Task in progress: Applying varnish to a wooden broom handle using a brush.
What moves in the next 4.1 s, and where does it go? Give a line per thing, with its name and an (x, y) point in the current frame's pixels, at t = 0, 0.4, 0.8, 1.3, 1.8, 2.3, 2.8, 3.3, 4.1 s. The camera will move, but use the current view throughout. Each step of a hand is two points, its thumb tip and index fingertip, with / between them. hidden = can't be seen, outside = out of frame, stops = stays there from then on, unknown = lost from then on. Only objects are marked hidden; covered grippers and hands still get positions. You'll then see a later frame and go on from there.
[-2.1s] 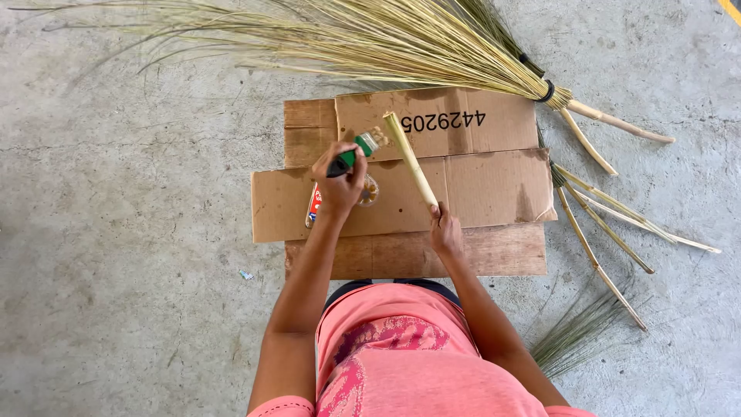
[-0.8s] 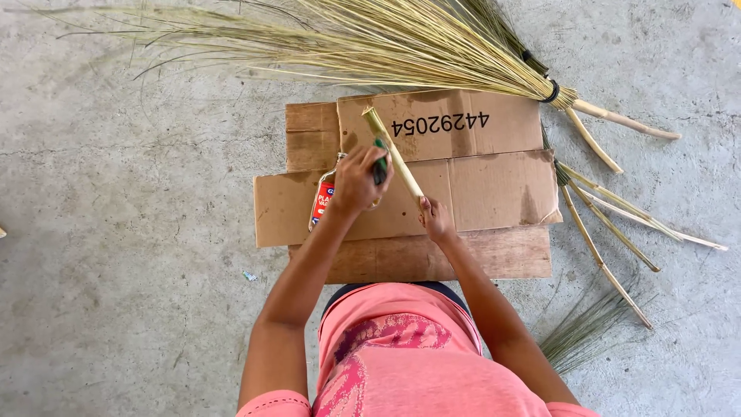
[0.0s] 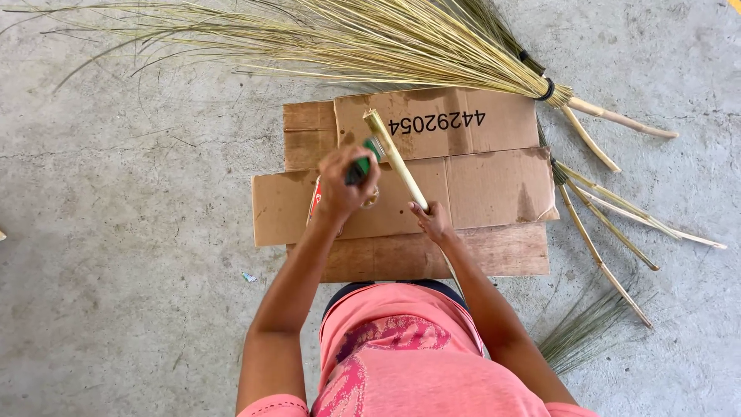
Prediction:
green-handled paintbrush: (365, 160) (355, 145) (363, 133) (356, 120) (379, 128) (383, 127) (376, 127) (351, 161) (358, 196)
left hand: (379, 161)/(371, 156) (366, 147)/(359, 149) (376, 134)/(368, 133) (369, 120)/(363, 121) (391, 130)/(382, 127) (394, 128)/(385, 126) (391, 128)/(381, 128) (363, 158)/(355, 158) (369, 193)/(359, 194)
right hand: (409, 202)/(420, 218) (429, 193)/(427, 218) (429, 193)/(427, 220) (435, 194)/(420, 210) (438, 192)/(422, 212) (435, 194)/(420, 213) stops

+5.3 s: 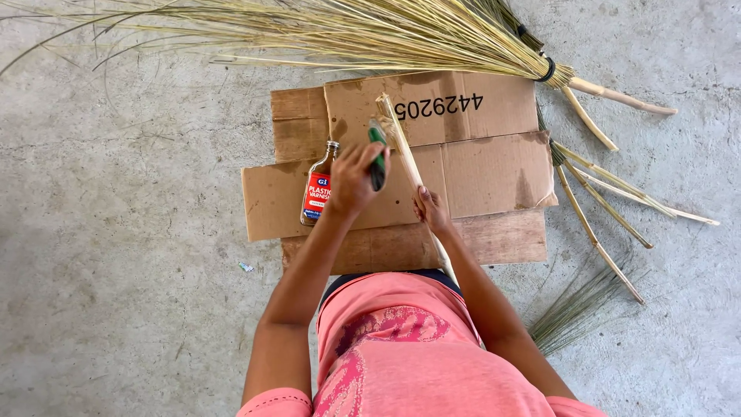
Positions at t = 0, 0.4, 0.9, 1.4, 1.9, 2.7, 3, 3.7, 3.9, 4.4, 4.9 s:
green-handled paintbrush: (377, 151) (353, 188) (355, 187) (354, 180) (375, 156) (380, 147) (382, 145) (389, 169) (369, 133) (388, 143) (378, 161)
left hand: (391, 154)/(382, 150) (364, 182)/(351, 190) (364, 182)/(355, 185) (360, 180)/(352, 178) (386, 159)/(379, 157) (395, 153)/(384, 148) (396, 158)/(389, 146) (401, 166)/(394, 164) (383, 135)/(373, 133) (399, 149)/(392, 150) (391, 163)/(384, 159)
right hand: (424, 186)/(413, 200) (427, 184)/(414, 200) (426, 184)/(414, 201) (429, 184)/(416, 200) (425, 185)/(415, 199) (407, 191)/(414, 194) (407, 191)/(416, 195) (418, 186)/(413, 198) (422, 186)/(414, 200) (427, 186)/(417, 201) (421, 190)/(414, 190)

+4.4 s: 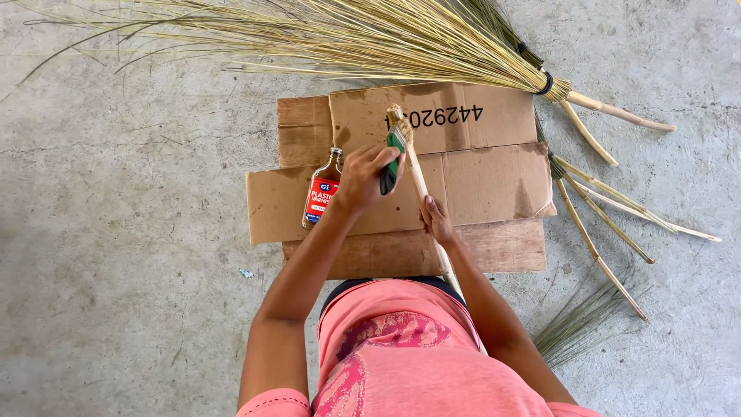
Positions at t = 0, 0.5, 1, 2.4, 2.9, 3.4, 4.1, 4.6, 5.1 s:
green-handled paintbrush: (394, 151) (384, 167) (398, 179) (393, 177) (384, 174) (380, 176) (393, 198) (382, 199) (375, 170)
left hand: (404, 157)/(397, 158) (396, 170)/(389, 166) (410, 182)/(404, 183) (403, 178)/(398, 176) (395, 177)/(392, 174) (393, 177)/(387, 176) (403, 206)/(398, 203) (392, 204)/(388, 204) (385, 171)/(378, 168)
right hand: (430, 195)/(420, 210) (424, 199)/(417, 199) (425, 199)/(415, 202) (423, 199)/(412, 202) (412, 202)/(414, 204) (416, 195)/(411, 209) (412, 193)/(404, 202) (409, 198)/(413, 196) (413, 196)/(413, 195)

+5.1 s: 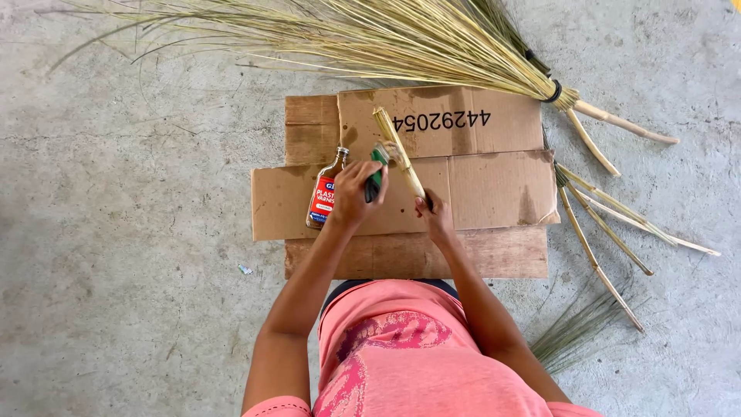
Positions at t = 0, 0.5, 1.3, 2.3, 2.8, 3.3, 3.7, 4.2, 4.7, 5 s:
green-handled paintbrush: (377, 169) (376, 167) (400, 204) (363, 176) (353, 194) (382, 206) (384, 206) (375, 189) (351, 193) (355, 192)
left hand: (388, 170)/(381, 167) (387, 169)/(381, 171) (409, 209)/(404, 208) (370, 179)/(365, 175) (352, 200)/(351, 188) (389, 216)/(391, 203) (389, 217)/(393, 204) (379, 201)/(382, 190) (356, 194)/(353, 187) (361, 192)/(356, 188)
right hand: (415, 196)/(415, 195) (427, 189)/(420, 205) (424, 201)/(426, 200) (425, 201)/(430, 201) (414, 195)/(418, 198) (410, 198)/(413, 199) (408, 197)/(410, 198) (409, 196)/(413, 196) (423, 200)/(422, 183) (425, 200)/(420, 197)

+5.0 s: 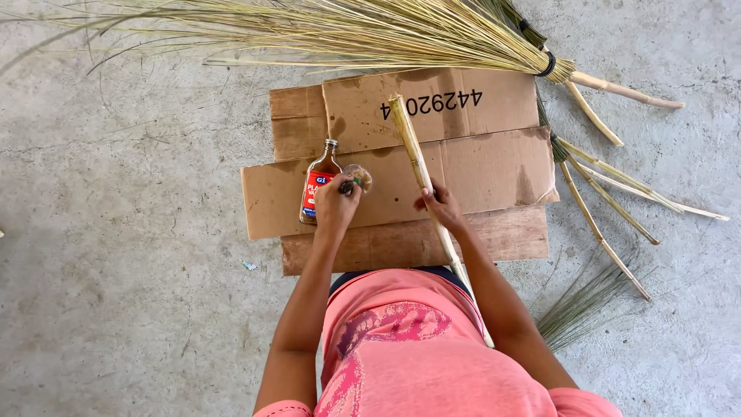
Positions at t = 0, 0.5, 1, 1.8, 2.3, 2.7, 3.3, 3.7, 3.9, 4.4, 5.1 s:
green-handled paintbrush: (350, 184) (351, 180) (347, 179) (380, 175) (381, 176) (377, 192) (386, 184) (369, 166) (397, 197) (395, 191) (362, 167)
left hand: (356, 183)/(350, 180) (358, 177)/(351, 176) (351, 177)/(345, 176) (387, 179)/(383, 169) (389, 178)/(386, 170) (382, 196)/(378, 187) (393, 189)/(392, 177) (377, 174)/(375, 167) (401, 204)/(404, 195) (401, 195)/(401, 187) (370, 169)/(366, 160)
right hand: (423, 188)/(418, 184) (425, 194)/(421, 194) (426, 192)/(420, 196) (418, 184)/(412, 190) (424, 190)/(410, 194) (427, 198)/(419, 217) (413, 191)/(411, 192) (413, 189)/(411, 194) (412, 188)/(410, 195) (412, 187)/(408, 192) (421, 195)/(413, 208)

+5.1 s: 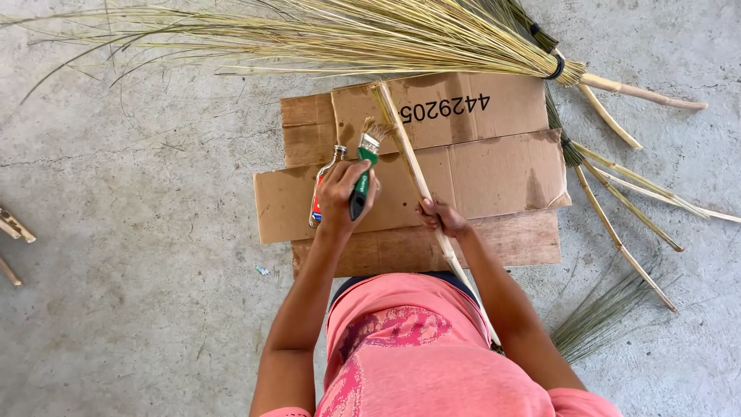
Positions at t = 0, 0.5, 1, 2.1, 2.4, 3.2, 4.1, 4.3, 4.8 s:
green-handled paintbrush: (364, 169) (379, 200) (370, 190) (364, 179) (367, 169) (396, 183) (408, 182) (397, 168) (396, 173)
broom with a long pale wooden handle: (423, 189) (410, 179) (407, 178) (412, 171) (414, 172) (417, 171) (417, 162) (417, 167) (421, 185)
left hand: (371, 172)/(368, 163) (386, 203)/(382, 195) (377, 188)/(373, 184) (373, 179)/(368, 177) (377, 169)/(372, 167) (404, 188)/(400, 185) (416, 185)/(414, 177) (405, 170)/(402, 163) (403, 177)/(401, 170)
right hand: (426, 198)/(418, 211) (400, 189)/(411, 180) (402, 189)/(401, 179) (400, 182)/(409, 177) (403, 180)/(413, 181) (416, 179)/(413, 172) (418, 182)/(424, 170) (414, 179)/(419, 172) (436, 184)/(415, 198)

